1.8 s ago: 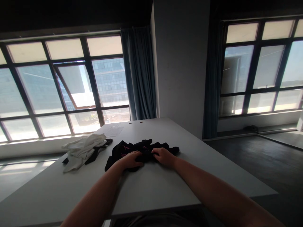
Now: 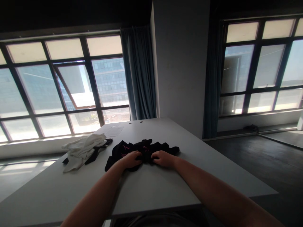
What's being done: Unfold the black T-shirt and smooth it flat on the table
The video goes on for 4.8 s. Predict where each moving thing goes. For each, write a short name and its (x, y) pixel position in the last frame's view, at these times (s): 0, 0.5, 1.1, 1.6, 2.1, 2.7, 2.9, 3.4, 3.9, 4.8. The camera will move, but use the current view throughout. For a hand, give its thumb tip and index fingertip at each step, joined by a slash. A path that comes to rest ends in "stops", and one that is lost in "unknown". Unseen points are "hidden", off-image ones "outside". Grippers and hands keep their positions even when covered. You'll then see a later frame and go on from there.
black T-shirt with pink lettering: (144, 153) (144, 153) (144, 152) (145, 152) (144, 152) (144, 158) (144, 160) (144, 162) stops
left hand: (141, 162)/(143, 157) (141, 162)/(143, 157) (141, 162)/(143, 157) (140, 156)/(140, 156) (138, 150)/(138, 150) (135, 148)/(136, 149) (135, 151)/(135, 147) (137, 157)/(138, 154) (136, 156)/(138, 152) (137, 156)/(137, 151)
right hand: (154, 161)/(150, 161) (153, 162)/(150, 162) (153, 162)/(150, 161) (153, 165)/(150, 161) (154, 153)/(154, 153) (156, 151)/(155, 152) (155, 152)/(155, 155) (154, 162)/(151, 159) stops

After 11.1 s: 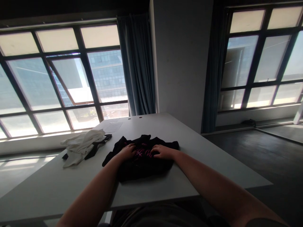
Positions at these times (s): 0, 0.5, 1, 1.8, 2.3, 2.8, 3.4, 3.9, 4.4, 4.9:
left hand: (136, 151)/(136, 147) (136, 151)/(137, 147) (136, 151)/(135, 144) (133, 147)/(130, 149) (136, 149)/(135, 151) (136, 148)/(135, 145) (136, 150)/(135, 149) stops
right hand: (154, 157)/(150, 153) (154, 157)/(150, 153) (154, 157)/(150, 153) (155, 152)/(152, 146) (157, 150)/(155, 142) (156, 150)/(154, 143) (156, 152)/(153, 146) stops

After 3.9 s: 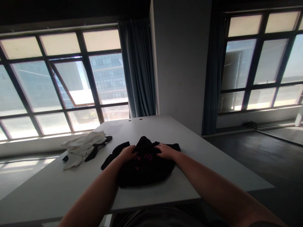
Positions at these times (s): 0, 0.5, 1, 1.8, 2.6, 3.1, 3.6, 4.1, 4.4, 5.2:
left hand: (137, 153)/(136, 151) (137, 153)/(136, 151) (138, 153)/(136, 151) (137, 153)/(137, 151) (138, 153)/(137, 151) (137, 153)/(137, 151) (138, 153)/(137, 151) (137, 153)/(137, 151) (137, 153)/(137, 148) (131, 147)/(126, 147)
right hand: (157, 155)/(154, 148) (157, 156)/(154, 149) (157, 156)/(154, 149) (157, 156)/(154, 149) (157, 156)/(154, 149) (157, 156)/(154, 149) (157, 156)/(154, 149) (157, 156)/(154, 149) (157, 156)/(154, 149) (161, 152)/(160, 145)

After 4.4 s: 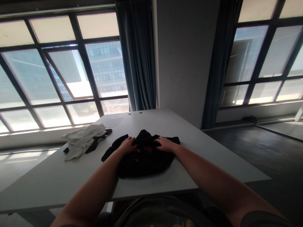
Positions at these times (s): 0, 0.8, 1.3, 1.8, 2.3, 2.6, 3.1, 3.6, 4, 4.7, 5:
left hand: (137, 145)/(136, 141) (131, 140)/(126, 140) (129, 141)/(125, 142) (130, 141)/(127, 142) (130, 141)/(127, 142) (130, 141)/(127, 142) (130, 141)/(126, 142) (130, 141)/(127, 142) (130, 141)/(126, 142) (123, 137)/(119, 139) (120, 142)/(116, 142)
right hand: (157, 148)/(153, 142) (160, 144)/(159, 138) (161, 143)/(160, 141) (160, 146)/(159, 141) (160, 146)/(159, 142) (160, 146)/(159, 142) (160, 146)/(159, 142) (160, 146)/(159, 142) (160, 146)/(159, 141) (166, 140)/(165, 137) (168, 140)/(167, 136)

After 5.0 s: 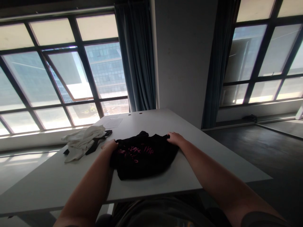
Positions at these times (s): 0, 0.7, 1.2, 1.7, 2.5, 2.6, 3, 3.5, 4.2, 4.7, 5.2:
left hand: (119, 143)/(116, 143) (110, 141)/(112, 138) (130, 143)/(131, 137) (134, 142)/(133, 146) (133, 145)/(134, 145) stops
right hand: (168, 140)/(167, 136) (182, 125)/(182, 124) (165, 135)/(162, 134) (161, 146)/(157, 144) stops

